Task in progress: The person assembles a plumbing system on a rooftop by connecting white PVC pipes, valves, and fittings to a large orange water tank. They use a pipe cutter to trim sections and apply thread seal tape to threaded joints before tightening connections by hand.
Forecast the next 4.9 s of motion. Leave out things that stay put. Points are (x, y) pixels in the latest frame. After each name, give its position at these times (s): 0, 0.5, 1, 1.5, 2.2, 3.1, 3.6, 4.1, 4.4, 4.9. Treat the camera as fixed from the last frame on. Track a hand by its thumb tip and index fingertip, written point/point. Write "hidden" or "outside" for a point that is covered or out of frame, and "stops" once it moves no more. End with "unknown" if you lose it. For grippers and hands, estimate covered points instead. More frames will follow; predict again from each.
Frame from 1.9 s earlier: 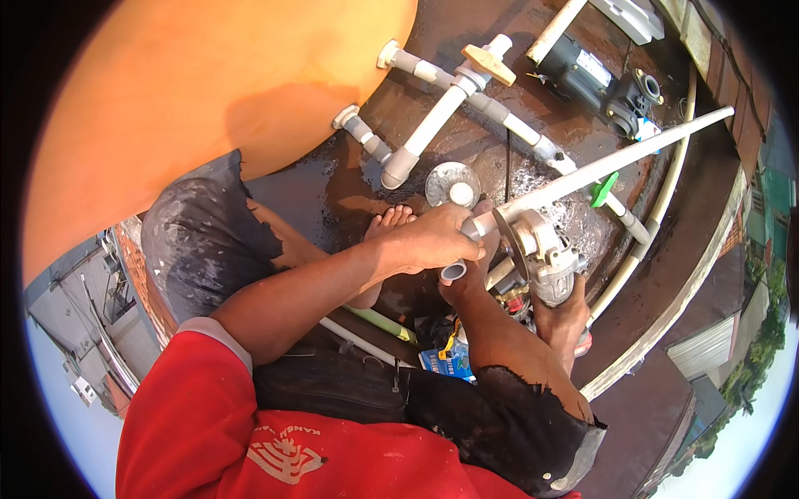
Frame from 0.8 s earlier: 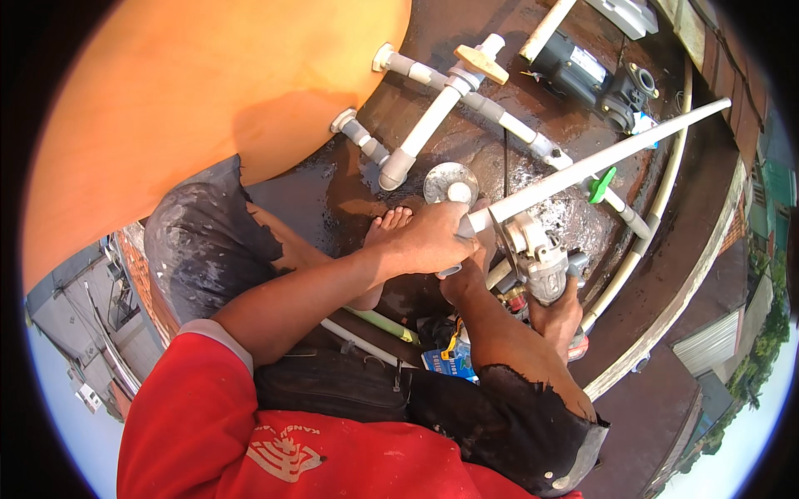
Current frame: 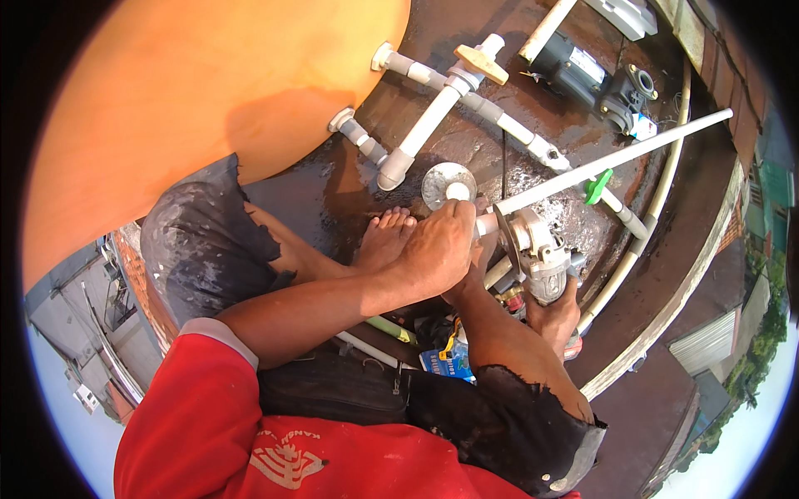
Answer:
grey PVC elbow with white pipe stub: (478, 228) (468, 228) (457, 217) (440, 211) (406, 189) (417, 200) (417, 198) (432, 198) (434, 193) (429, 189)
cordless angle grinder: (543, 262) (576, 307) (560, 344) (554, 316) (558, 319) (583, 313) stops
white glue cap with applicator brush: (457, 192) (457, 192) (457, 192) (457, 192) (457, 192) (479, 196) (490, 199) (518, 205) (521, 203) (487, 201)
left hand: (473, 242)/(459, 217) (484, 236)/(496, 197) (473, 229)/(475, 210) (457, 222)/(459, 195) (421, 208)/(419, 197) (428, 216)/(421, 206) (432, 207)/(422, 194) (442, 209)/(430, 200) (443, 206)/(431, 197) (443, 193)/(439, 185)
right hand: (529, 283)/(557, 277) (546, 322)/(560, 305) (550, 346)/(551, 338) (547, 314)/(546, 315) (547, 326)/(559, 333) (455, 203)/(451, 189) (487, 209)/(500, 184) (511, 219)/(525, 194) (514, 217)/(533, 188) (484, 215)/(490, 185)

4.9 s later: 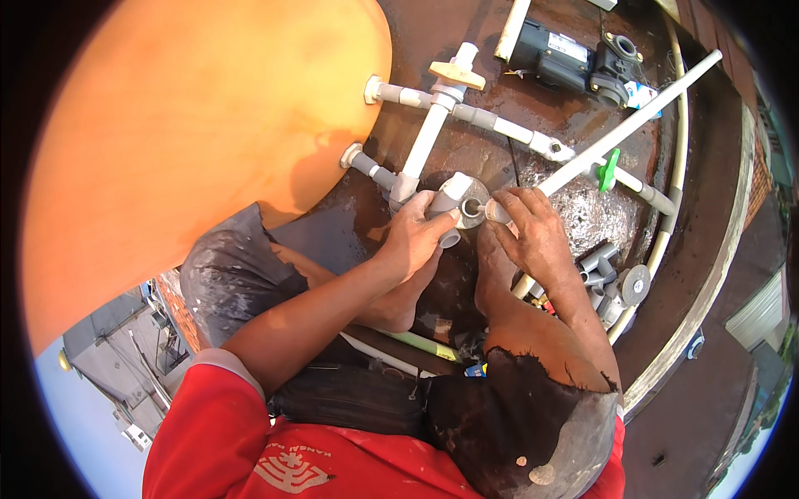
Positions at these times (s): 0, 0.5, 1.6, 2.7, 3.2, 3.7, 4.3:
grey PVC elbow with white pipe stub: (442, 208) (434, 203) (462, 245) (467, 252) (474, 245) (471, 234) (478, 222)
round PVC glue can: (467, 202) (464, 204) (482, 250) (489, 257) stops
white glue cap with applicator brush: (498, 210) hidden hidden (553, 252) (559, 251) (582, 244) (576, 239)
left hand: (455, 209)/(452, 202) (444, 204)/(443, 200) (472, 257)/(464, 241) (473, 269)/(459, 257) (484, 248)/(481, 255) (480, 250)/(479, 232) (478, 235)/(483, 206)
right hand: (498, 223)/(498, 193) (476, 229)/(471, 206) (489, 270)/(479, 248) (544, 263)/(550, 237) (545, 260)/(556, 234) (572, 249)/(573, 224) (567, 242)/(566, 222)

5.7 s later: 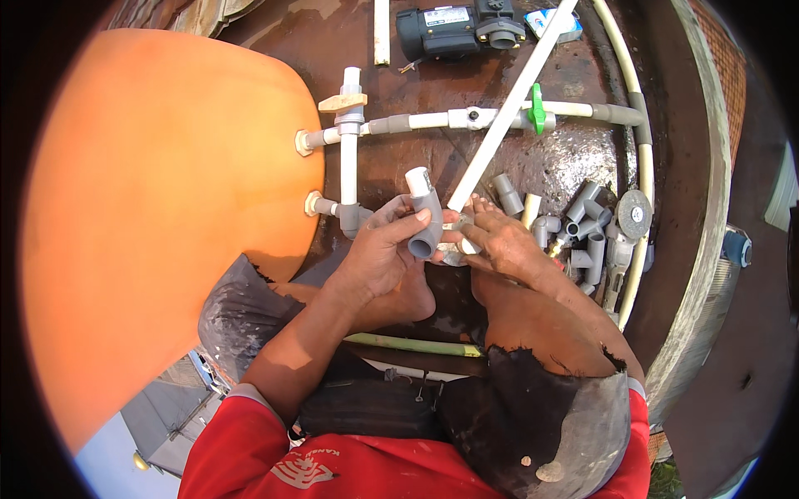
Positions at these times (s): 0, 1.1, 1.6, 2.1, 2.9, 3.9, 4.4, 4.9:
grey PVC elbow with white pipe stub: (427, 217) (597, 125) (588, 121) (515, 140) (404, 163) (394, 165) (399, 166) (412, 172)
white glue cap with applicator brush: (471, 243) (476, 241) (476, 241) (483, 235) (494, 225) (581, 137) (571, 122) (569, 123)
left hand: (424, 208)/(434, 201) (522, 157)/(518, 147) (456, 136)/(448, 104) (515, 146)/(523, 148) (406, 158)/(412, 158) (400, 168)/(403, 158) (404, 171)/(408, 161) (417, 174)/(420, 165)
right hand: (469, 260)/(465, 227) (593, 131)/(604, 127) (584, 124)/(594, 118) (533, 155)/(533, 150) (491, 241)/(491, 211) (580, 143)/(584, 129) (572, 119)/(569, 117) (572, 120)/(571, 111)

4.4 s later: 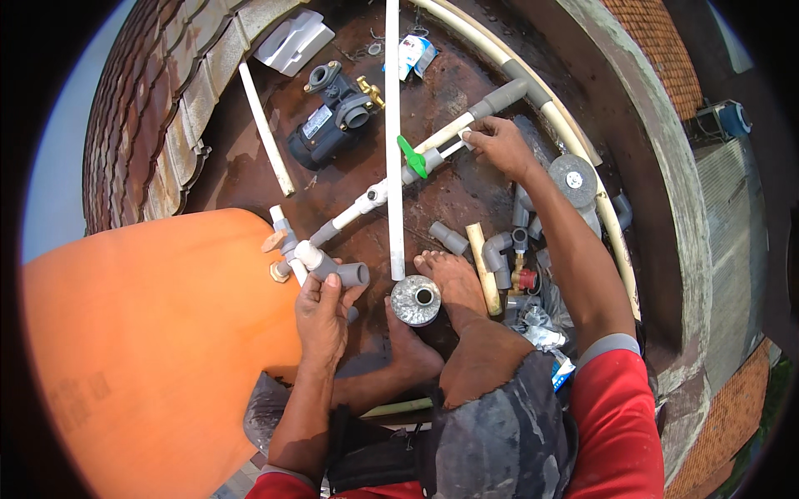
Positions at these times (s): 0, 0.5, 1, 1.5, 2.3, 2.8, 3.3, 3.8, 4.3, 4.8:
grey PVC elbow with white pipe stub: (328, 271) (338, 272) (343, 259) (360, 248) (459, 160) (484, 127) (470, 130) (472, 138) stops
white glue cap with applicator brush: (468, 137) (469, 138) (453, 225) (425, 292) stops
left hand: (331, 274)/(337, 262) (338, 273)/(345, 261) (344, 262)/(350, 247) (360, 254)/(369, 234) (463, 186)/(454, 172) (375, 216)/(363, 191) (380, 213)/(374, 194) stops
right hand: (466, 134)/(468, 131) (468, 134)/(467, 125) (466, 232)/(456, 204) (438, 299)/(427, 281) (461, 154)/(478, 152) (474, 129)/(492, 126) (463, 134)/(478, 127) (454, 139)/(479, 132) (465, 134)/(478, 131) (462, 135)/(478, 132)

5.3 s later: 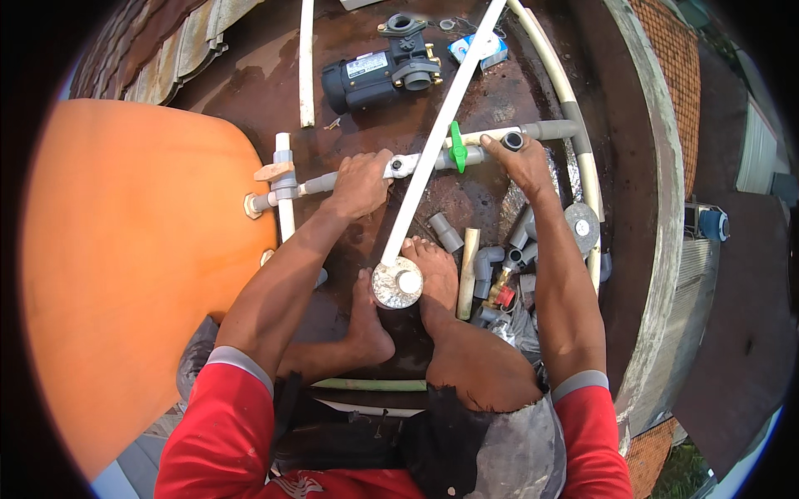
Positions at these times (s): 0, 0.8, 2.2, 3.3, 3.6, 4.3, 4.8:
long white PVC pipe: (441, 127) (441, 127) (441, 127) (466, 39) (628, 50) (608, 145) (605, 147)
left hand: (387, 180)/(386, 166) (386, 179)/(385, 164) (388, 181)/(383, 164) (437, 204)/(428, 195) (545, 270)/(552, 234) (409, 103)/(385, 50) (423, 83)/(400, 49)
right hand: (483, 138)/(494, 147) (487, 132)/(497, 139) (499, 143)/(509, 143) (459, 192)/(460, 179) (575, 177)/(569, 188) (589, 287)/(593, 301) (589, 284)/(593, 295)

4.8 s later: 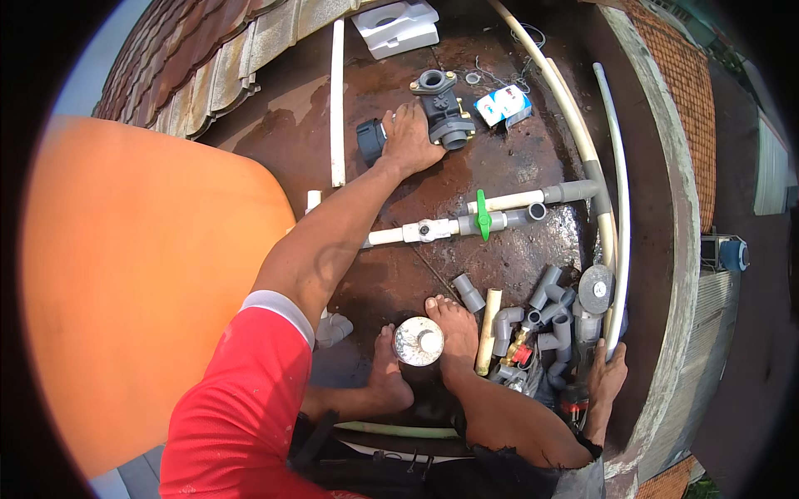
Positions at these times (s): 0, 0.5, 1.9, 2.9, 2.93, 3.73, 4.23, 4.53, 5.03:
long white PVC pipe: (623, 200) (621, 201) (619, 256) (619, 256) (619, 256) (622, 233) (679, 226) (523, 144) (302, 98)
black electric water pump: (417, 127) (474, 105) stops
left hand: (447, 142)/(425, 106) (489, 126)/(478, 87) (384, 289)/(376, 286) (368, 373)/(362, 370) (366, 372)/(361, 369) (361, 377)/(363, 364) (361, 372)/(365, 364) (534, 453)/(562, 314) outside/(446, 438)
right hand: (605, 339)/(609, 349) (606, 341)/(610, 355) (548, 337)/(552, 346) (503, 407)/(510, 408) (499, 407)/(508, 407) (597, 380)/(604, 388) (576, 377)/(578, 374) (471, 341)/(497, 339) (470, 317)/(478, 322)

